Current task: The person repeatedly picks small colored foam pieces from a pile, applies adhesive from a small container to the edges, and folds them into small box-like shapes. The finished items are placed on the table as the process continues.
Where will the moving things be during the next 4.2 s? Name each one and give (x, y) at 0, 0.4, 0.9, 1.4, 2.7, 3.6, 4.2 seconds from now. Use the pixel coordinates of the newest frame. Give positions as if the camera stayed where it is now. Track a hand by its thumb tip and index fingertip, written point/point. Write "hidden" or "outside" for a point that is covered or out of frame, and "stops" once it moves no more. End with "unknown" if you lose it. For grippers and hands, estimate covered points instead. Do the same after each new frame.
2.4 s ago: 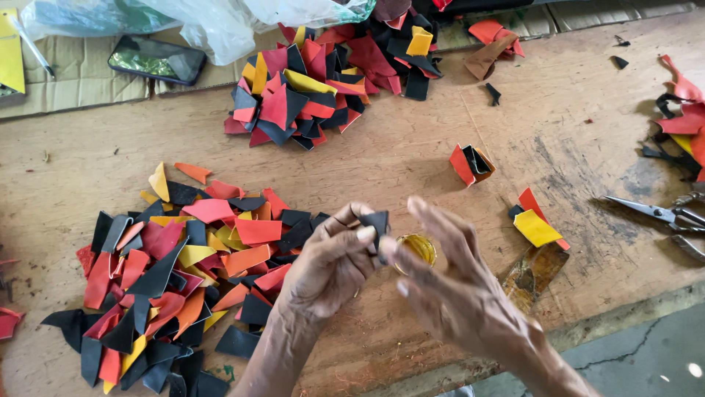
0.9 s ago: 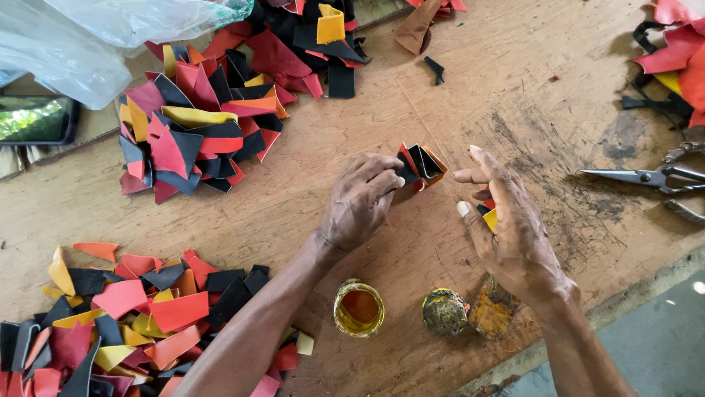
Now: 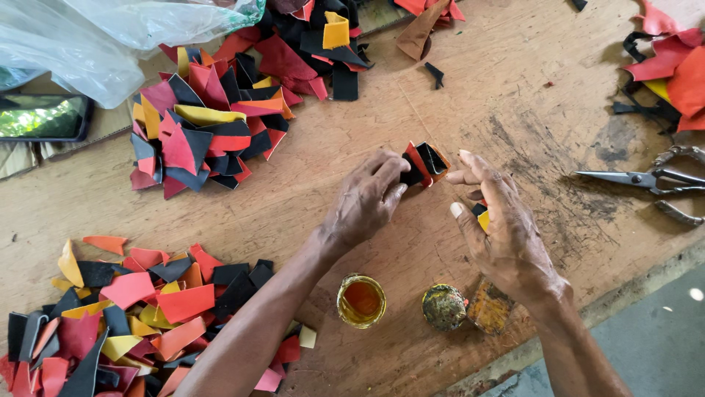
black foam piece: (410, 172) (411, 175) (411, 176) (413, 178) (395, 194) stops
black foam piece: hidden hidden hidden hidden hidden (290, 313) (309, 340)
left hand: (404, 188)/(404, 170) (399, 189)/(405, 164) (396, 190)/(408, 169) (397, 193)/(410, 179) (264, 287)/(257, 258) (283, 327)/(278, 299) (291, 350)/(294, 315)
right hand: (454, 208)/(466, 152) (455, 182)/(445, 123) (451, 176)/(449, 118) (456, 172)/(453, 122) (388, 369)/(373, 299) (383, 361)/(374, 320) outside/(314, 328)

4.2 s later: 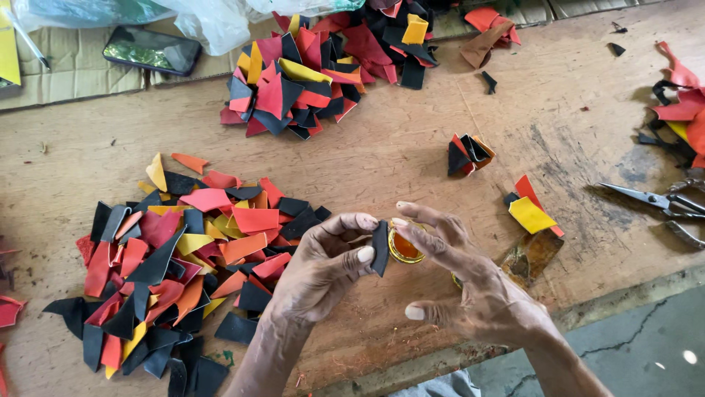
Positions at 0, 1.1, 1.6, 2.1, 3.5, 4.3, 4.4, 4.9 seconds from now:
black foam piece: (380, 247) (372, 224) (360, 251) (347, 243) (372, 228) (388, 204) (403, 187) (456, 157)
left hand: (365, 250)/(369, 227) (363, 236)/(360, 204) (352, 257)/(358, 213) (341, 247)/(334, 228) (369, 226)/(367, 199) (393, 210)/(388, 194) (401, 193)/(400, 178) (454, 165)/(463, 152)
right hand: (406, 321)/(398, 225) (404, 308)/(396, 253) (444, 252)/(409, 235) (426, 275)/(410, 251) (402, 295)/(390, 246) (480, 192)/(489, 146) (502, 181)/(518, 145) (477, 197)/(482, 163)

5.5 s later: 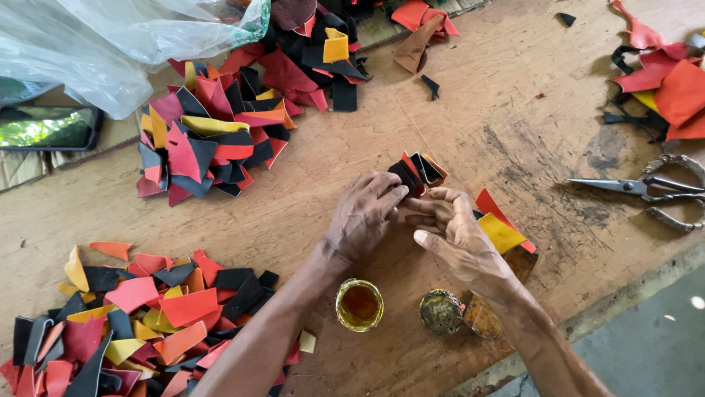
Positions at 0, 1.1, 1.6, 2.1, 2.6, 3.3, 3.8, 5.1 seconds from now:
black foam piece: hidden hidden hidden (216, 314) (260, 320) (284, 330) (298, 343) (287, 319)
left hand: (391, 211)/(404, 188) (366, 193)/(351, 198) (254, 315)/(254, 289) (235, 321)/(216, 289) (256, 329)/(240, 309) (275, 340)/(273, 309) (282, 352)/(290, 315) (272, 334)/(276, 297)
right hand: (417, 233)/(426, 190) (417, 262)/(422, 213) (372, 378)/(349, 318) (355, 351)/(338, 309) (356, 361)/(338, 317) (364, 368)/(360, 333) outside/(303, 326) outside/(265, 396)

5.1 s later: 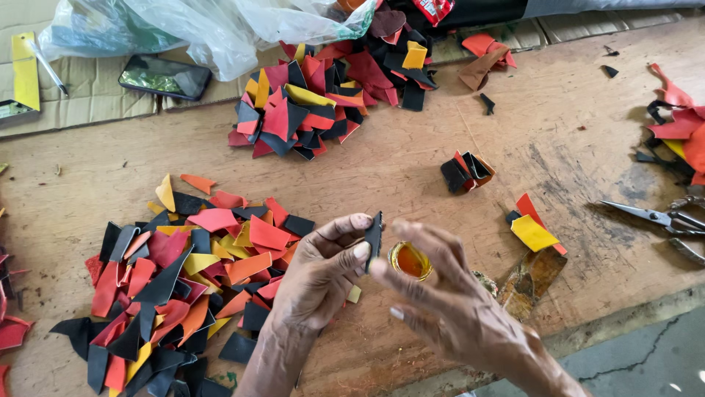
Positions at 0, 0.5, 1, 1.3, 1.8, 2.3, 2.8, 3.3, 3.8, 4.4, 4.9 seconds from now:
black foam piece: (373, 239) (375, 268) (369, 253) (365, 243) (380, 254) (377, 247) (385, 254) (439, 201) (457, 178) (447, 178) (447, 178)
left hand: (361, 247)/(365, 222) (364, 271)/(365, 231) (362, 260)/(365, 234) (358, 247)/(359, 225) (372, 255)/(381, 236) (368, 246)/(377, 230) (379, 257)/(385, 235) (427, 203)/(442, 190) (447, 184)/(461, 170) (437, 180)/(459, 158) (390, 166)/(371, 177)
right hand: (391, 313)/(378, 266) (442, 254)/(412, 232) (447, 265)/(428, 266) (429, 291)/(418, 249) (398, 306)/(392, 229) (403, 284)/(401, 229) (407, 254)/(397, 216) (477, 232)/(494, 191) (505, 230)/(519, 199) (499, 235)/(510, 205) (476, 265)/(485, 211)

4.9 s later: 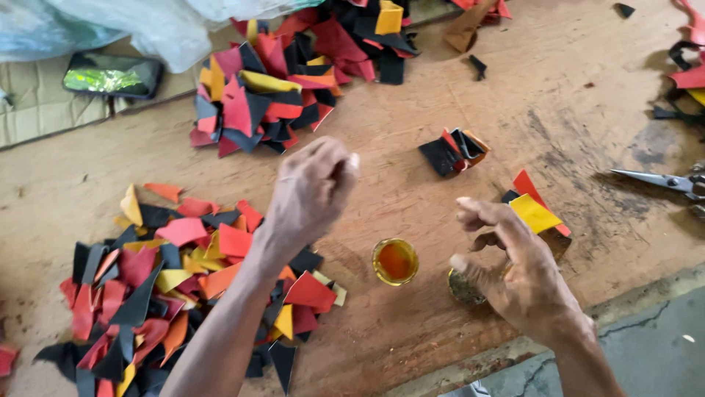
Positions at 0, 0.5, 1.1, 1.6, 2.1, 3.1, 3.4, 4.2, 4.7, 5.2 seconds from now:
black foam piece: hidden (289, 240) (302, 248) (342, 262) (350, 259) (352, 260) (373, 281) (359, 272) (357, 267) (346, 245)
left hand: (354, 159)/(334, 172) (279, 269)/(284, 240) (295, 265)/(290, 249) (325, 278)/(331, 246) (332, 273)/(337, 243) (344, 270)/(336, 250) (361, 290)/(359, 255) (342, 278)/(342, 241) (340, 273)/(339, 239) (332, 253)/(330, 228)
right hand: (452, 264)/(462, 202) (403, 313)/(382, 261) (398, 306)/(391, 264) (383, 345)/(372, 252) (369, 351)/(352, 264) (369, 305)/(407, 220) (395, 270)/(420, 208) (380, 302)/(364, 273) (389, 283)/(364, 260) (383, 308)/(345, 302)

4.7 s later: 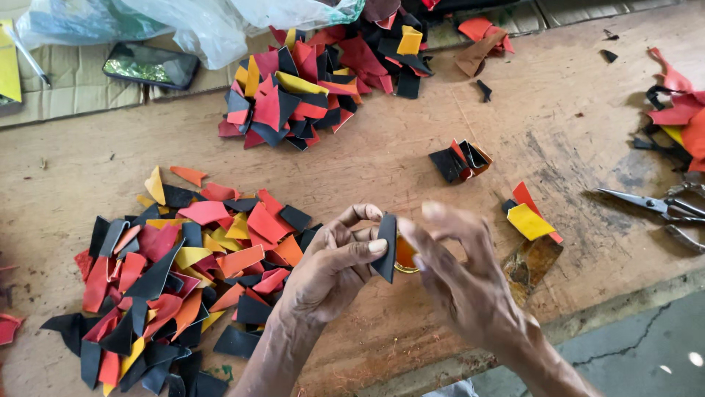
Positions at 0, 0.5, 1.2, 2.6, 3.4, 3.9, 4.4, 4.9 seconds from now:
black foam piece: (386, 247) (374, 229) (376, 232) (447, 167) stops
red foam piece: (330, 280) (330, 280) (330, 280) (330, 280) (330, 280) (330, 280) (337, 258) (349, 260)
left hand: (378, 243)/(376, 216) (368, 228)/(366, 207) (367, 228)/(367, 205) (442, 175)/(458, 162) (353, 159)/(364, 147) (275, 233)/(275, 203) (320, 273)/(315, 257) (341, 267)/(343, 247)
right hand: (418, 261)/(407, 227) (412, 282)/(389, 262) (402, 275)/(386, 242) (489, 255)/(481, 232) (490, 242)/(495, 190) (448, 293)/(440, 239) (421, 295)/(408, 251) (428, 300)/(422, 267)

